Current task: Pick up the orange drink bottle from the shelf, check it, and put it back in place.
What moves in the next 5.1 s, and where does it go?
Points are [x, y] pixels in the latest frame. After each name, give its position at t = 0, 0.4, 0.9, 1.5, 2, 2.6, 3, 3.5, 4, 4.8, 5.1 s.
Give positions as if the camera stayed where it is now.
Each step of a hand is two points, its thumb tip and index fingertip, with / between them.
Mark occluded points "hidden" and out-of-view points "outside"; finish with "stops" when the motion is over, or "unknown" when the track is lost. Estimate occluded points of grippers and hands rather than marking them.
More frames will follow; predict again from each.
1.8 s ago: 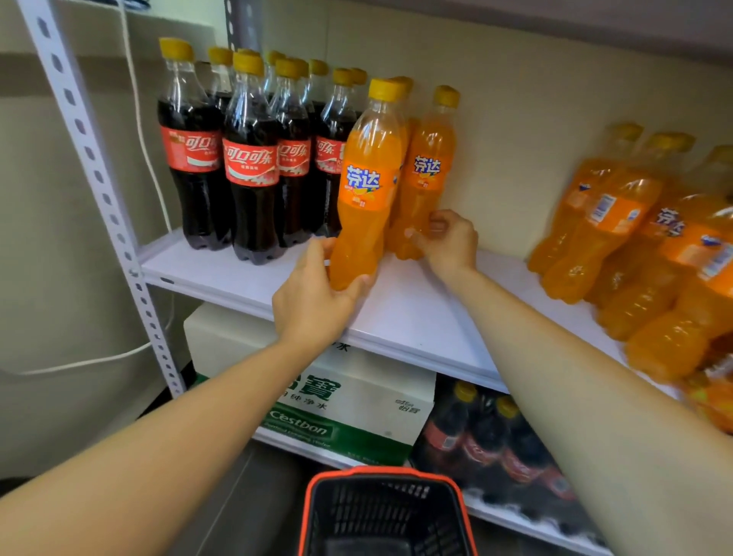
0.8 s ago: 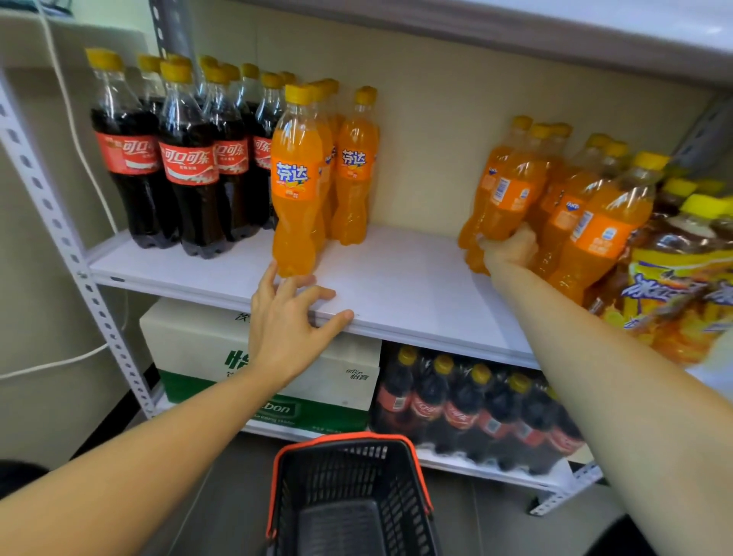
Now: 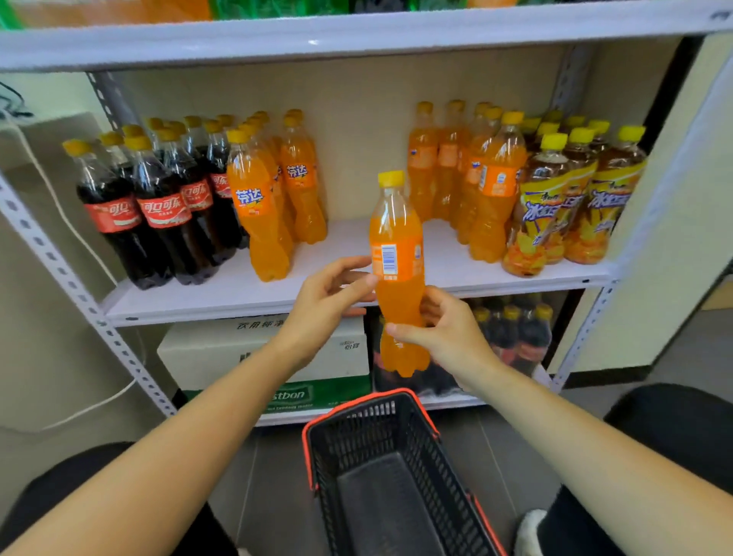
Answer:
orange Fanta bottle: [399, 275] [385, 308] [379, 311] [378, 327] [385, 336] [388, 340] [388, 344] [389, 352] [388, 360] [399, 364] [400, 376]
left hand: [378, 279]/[375, 264] [390, 300]/[379, 288] [378, 302]/[361, 275] [376, 304]/[368, 285] [378, 307]/[366, 282] [371, 308]/[362, 272] [371, 303]/[364, 268] [369, 302]/[366, 284] [386, 346]/[388, 320] [373, 324]/[378, 296] [374, 314]/[372, 302]
right hand: [386, 326]/[396, 298] [377, 347]/[387, 321] [374, 357]/[385, 328] [374, 356]/[390, 322] [372, 363]/[392, 320] [368, 367]/[388, 314] [371, 371]/[389, 315] [371, 378]/[383, 323] [369, 384]/[378, 324] [374, 372]/[381, 314] [375, 378]/[378, 317]

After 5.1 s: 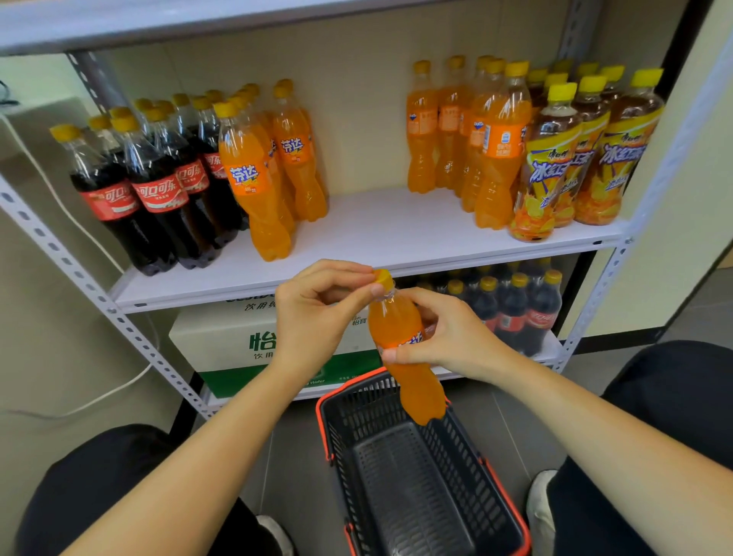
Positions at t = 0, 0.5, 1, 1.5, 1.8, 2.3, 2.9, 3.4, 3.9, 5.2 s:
orange Fanta bottle: [405, 346] [428, 298] [435, 268] [426, 262] [410, 271] [405, 272] [385, 201] [299, 175] [283, 174] [293, 164]
left hand: [377, 286]/[374, 274] [411, 343]/[404, 287] [383, 283]/[391, 280] [400, 313]/[389, 245] [387, 304]/[383, 243] [365, 279]/[375, 259] [350, 284]/[348, 261] [288, 259]/[255, 233] [292, 264]/[252, 232] [366, 271]/[350, 260]
right hand: [382, 350]/[382, 290] [430, 266]/[427, 254] [422, 282]/[442, 229] [435, 251]/[436, 237] [433, 252]/[424, 244] [425, 256]/[422, 240] [383, 231]/[403, 191] [310, 212]/[324, 158] [304, 220]/[314, 191] [402, 171]/[426, 159]

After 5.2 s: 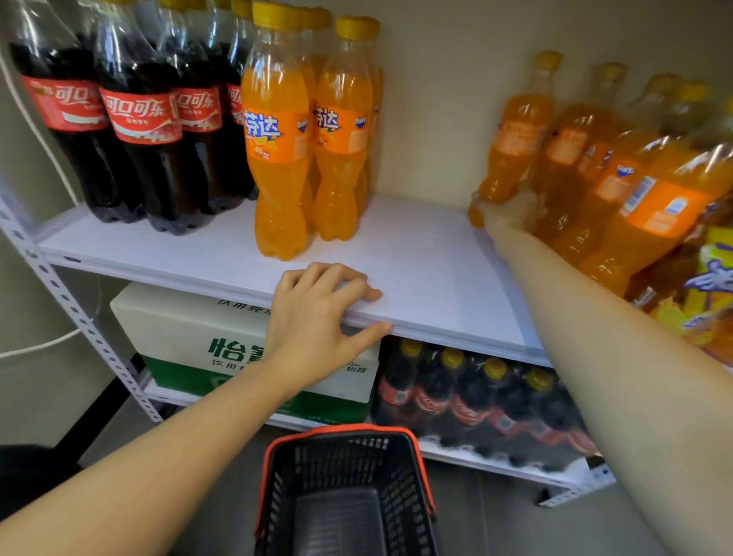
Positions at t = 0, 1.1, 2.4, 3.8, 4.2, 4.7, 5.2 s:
orange Fanta bottle: [515, 142] [467, 325] [441, 419] [433, 440] [442, 490] [436, 480] [445, 493]
left hand: [391, 322]/[373, 296] [438, 310]/[443, 275] [407, 327]/[423, 308] [425, 356]/[410, 265] [424, 400]/[434, 355] [413, 408]/[402, 401] [408, 375]/[432, 331]
right hand: [474, 193]/[508, 187] [425, 401]/[437, 368] [451, 403]/[421, 372] [403, 426]/[415, 359] [402, 465]/[423, 375] [407, 475]/[423, 379] [413, 464]/[425, 374]

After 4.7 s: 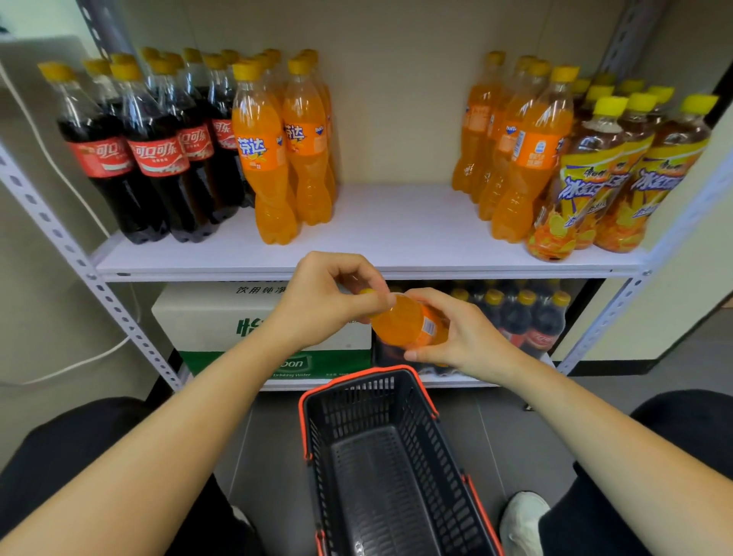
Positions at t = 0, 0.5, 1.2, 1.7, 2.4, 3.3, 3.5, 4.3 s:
orange Fanta bottle: [407, 322] [410, 321] [427, 282] [426, 255] [410, 259] [387, 196] [355, 176] [316, 162]
left hand: [390, 299]/[383, 296] [381, 272]/[390, 247] [401, 316]/[410, 286] [403, 310]/[397, 244] [394, 295]/[388, 231] [327, 255]/[327, 237] [279, 225]/[254, 200] [300, 224]/[256, 189]
right hand: [400, 355]/[399, 295] [401, 343]/[399, 290] [429, 268]/[422, 255] [437, 254]/[424, 247] [426, 247]/[407, 249] [374, 228]/[398, 173] [341, 209]/[371, 146] [314, 209]/[323, 191]

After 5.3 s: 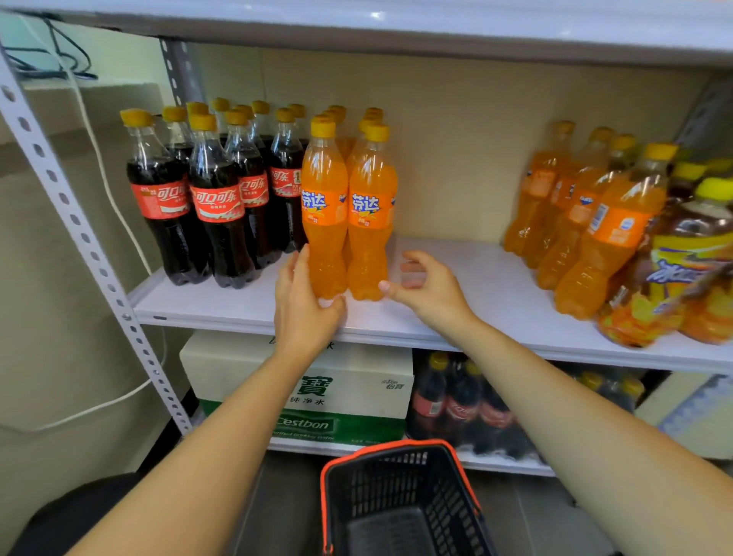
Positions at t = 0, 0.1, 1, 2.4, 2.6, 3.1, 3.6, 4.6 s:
orange Fanta bottle: [613, 233] [613, 233] [613, 233] [563, 346] [551, 350] [502, 390] [486, 366] [495, 370]
left hand: [339, 298]/[314, 246] [346, 308]/[321, 259] [502, 316]/[496, 308] [555, 400]/[553, 375] [516, 387]/[515, 359] [510, 337]/[485, 325] [476, 316]/[469, 306] [477, 314]/[465, 287]
right hand: [381, 282]/[403, 254] [430, 283]/[454, 257] [610, 301]/[623, 293] [566, 355]/[548, 315] [551, 367]/[540, 321] [494, 398]/[492, 353] [492, 384]/[476, 394] [491, 408]/[470, 374]

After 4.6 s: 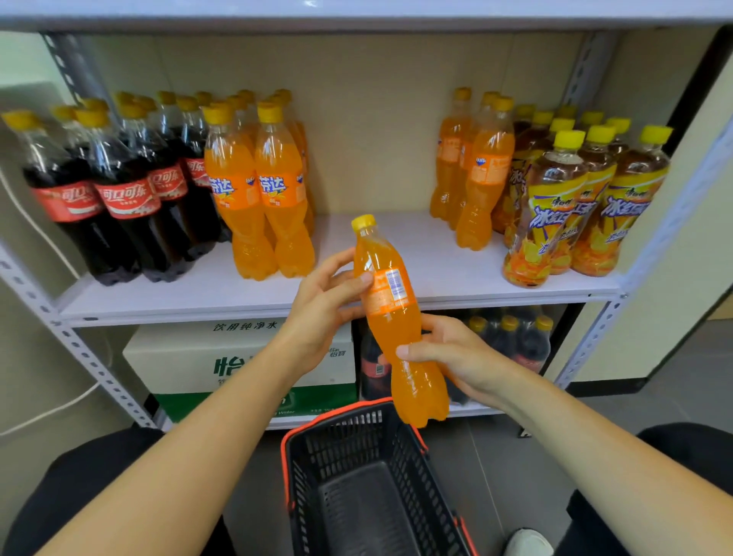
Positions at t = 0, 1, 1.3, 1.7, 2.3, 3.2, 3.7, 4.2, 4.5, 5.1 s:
orange Fanta bottle: [396, 320] [391, 333] [390, 335] [394, 331] [401, 343] [397, 350] [410, 301] [395, 269] [383, 280] [382, 283]
left hand: [374, 273]/[369, 251] [374, 288]/[372, 269] [376, 290]/[368, 272] [377, 305]/[380, 260] [379, 317]/[370, 314] [355, 281]/[353, 255] [395, 360]/[393, 300] [365, 327]/[362, 273] [370, 303]/[361, 252] [360, 294]/[356, 256]
right hand: [395, 352]/[384, 328] [375, 359]/[373, 323] [375, 364]/[382, 315] [381, 351]/[386, 305] [392, 381]/[400, 315] [391, 358]/[387, 315] [413, 275]/[403, 273] [404, 271]/[395, 257] [398, 266]/[379, 274] [394, 263]/[373, 270]

